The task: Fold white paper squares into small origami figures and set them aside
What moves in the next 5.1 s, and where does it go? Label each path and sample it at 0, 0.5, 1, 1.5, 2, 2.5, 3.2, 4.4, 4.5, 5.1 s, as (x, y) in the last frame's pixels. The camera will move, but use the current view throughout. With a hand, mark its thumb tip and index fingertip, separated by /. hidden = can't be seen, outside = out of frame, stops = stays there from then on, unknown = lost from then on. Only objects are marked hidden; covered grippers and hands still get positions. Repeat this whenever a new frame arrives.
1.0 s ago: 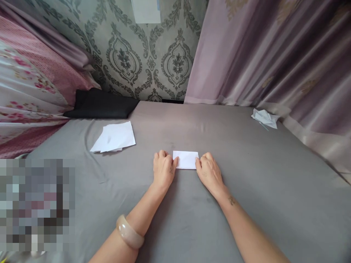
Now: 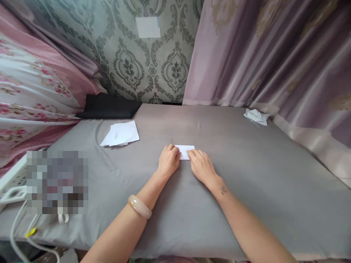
white folded paper: (185, 152) (184, 152) (184, 153) (186, 156) (183, 159) (182, 161) (189, 154) stops
left hand: (178, 152)/(180, 153) (173, 158)/(178, 153) (168, 157)/(177, 155) (171, 157)/(180, 152) (173, 157)/(179, 152) (170, 154)/(178, 150) (181, 160)/(187, 156) (183, 153)/(181, 159) stops
right hand: (191, 157)/(186, 155) (180, 168)/(179, 156) (198, 159)/(197, 157) (189, 152)/(189, 147) (189, 159)/(194, 162) (188, 160)/(190, 161) (191, 163)/(192, 150) (194, 153)/(195, 159) stops

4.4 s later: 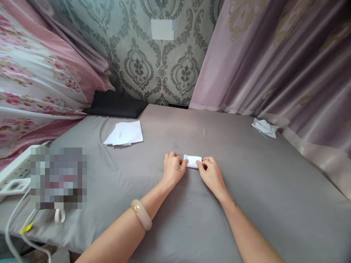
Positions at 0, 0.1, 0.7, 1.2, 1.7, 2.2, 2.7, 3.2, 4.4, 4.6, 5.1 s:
white folded paper: (192, 161) (192, 161) (191, 162) (192, 162) (191, 161) (192, 162) (191, 162) (192, 164) (193, 163) (193, 163) (187, 152)
left hand: (186, 160)/(184, 166) (186, 159)/(183, 166) (185, 159)/(183, 166) (185, 158)/(183, 165) (185, 159)/(183, 166) (185, 159)/(182, 165) (188, 159)/(189, 161) (182, 164)/(188, 161) (183, 161)/(185, 158) stops
right hand: (198, 161)/(199, 168) (198, 161)/(199, 168) (200, 161)/(200, 169) (200, 161)/(199, 167) (200, 161)/(200, 166) (200, 162)/(200, 165) (196, 166)/(190, 165) (187, 178)/(186, 164) (204, 177)/(201, 171) (199, 171)/(204, 158) (193, 158)/(189, 152)

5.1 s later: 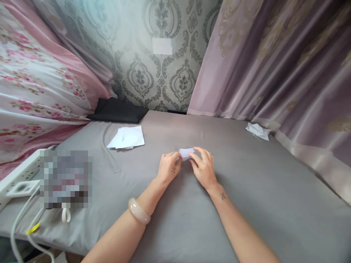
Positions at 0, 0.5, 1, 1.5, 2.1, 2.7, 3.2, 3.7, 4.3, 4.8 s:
left hand: (180, 158)/(183, 158) (171, 164)/(179, 155) (175, 166)/(181, 163) (180, 165)/(181, 167) (179, 163)/(179, 166) (180, 162)/(179, 166) (180, 162)/(179, 166) (177, 162)/(178, 163) (178, 162)/(185, 162) (178, 163)/(176, 153)
right hand: (193, 158)/(188, 153) (190, 165)/(186, 165) (191, 167)/(184, 163) (191, 164)/(188, 167) (191, 161)/(191, 165) (191, 161)/(192, 164) (191, 161)/(192, 163) (190, 161)/(193, 162) (196, 161)/(192, 159) (180, 171)/(183, 162)

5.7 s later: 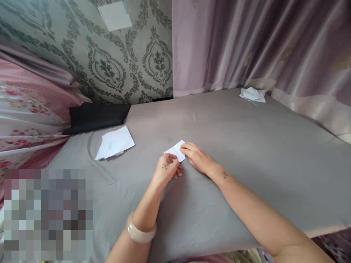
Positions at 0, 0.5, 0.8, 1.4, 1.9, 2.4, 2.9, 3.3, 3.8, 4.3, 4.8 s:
left hand: (180, 162)/(177, 159) (170, 163)/(179, 157) (179, 160)/(181, 160) (177, 154)/(177, 156) (178, 153)/(178, 155) (178, 153)/(176, 154) (174, 152)/(174, 154) (174, 151)/(174, 153) (174, 151)/(174, 153) (179, 158)/(181, 153) (185, 172)/(182, 153)
right hand: (187, 154)/(178, 154) (191, 159)/(181, 160) (192, 159)/(182, 161) (195, 158)/(183, 161) (195, 158)/(183, 162) (193, 160)/(180, 161) (190, 159)/(181, 161) (191, 159)/(181, 162) (191, 161)/(182, 163) (190, 161)/(180, 159) (189, 161)/(178, 158)

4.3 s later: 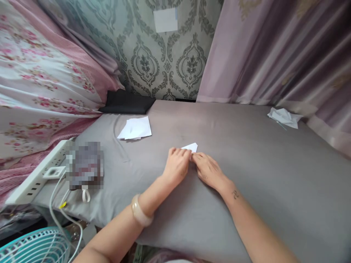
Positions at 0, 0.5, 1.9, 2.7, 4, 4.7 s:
left hand: (188, 158)/(192, 154) (191, 172)/(193, 154) (186, 160)/(188, 152) (194, 157)/(194, 158) (188, 150)/(189, 140) (187, 149)/(189, 152)
right hand: (198, 164)/(189, 159) (197, 164)/(187, 157) (189, 166)/(188, 161) (210, 151)/(206, 147) (195, 151)/(194, 151) (198, 153)/(192, 153)

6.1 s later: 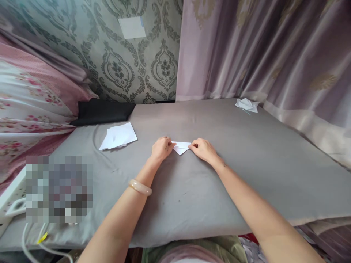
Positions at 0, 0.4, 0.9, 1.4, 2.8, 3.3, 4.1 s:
white folded paper: (182, 148) (181, 148) (182, 140) (186, 143) (182, 146) (181, 151) (179, 154)
left hand: (174, 145)/(171, 149) (173, 146)/(173, 145) (175, 141)/(171, 142) (181, 146)/(183, 147) (184, 144)/(183, 146) (186, 144)/(184, 148) (180, 151)/(178, 154)
right hand: (190, 147)/(190, 150) (190, 149)/(188, 139) (192, 145)/(189, 136) (193, 139)/(189, 140) (190, 145)/(183, 147) (189, 145)/(184, 147) (188, 145)/(187, 151)

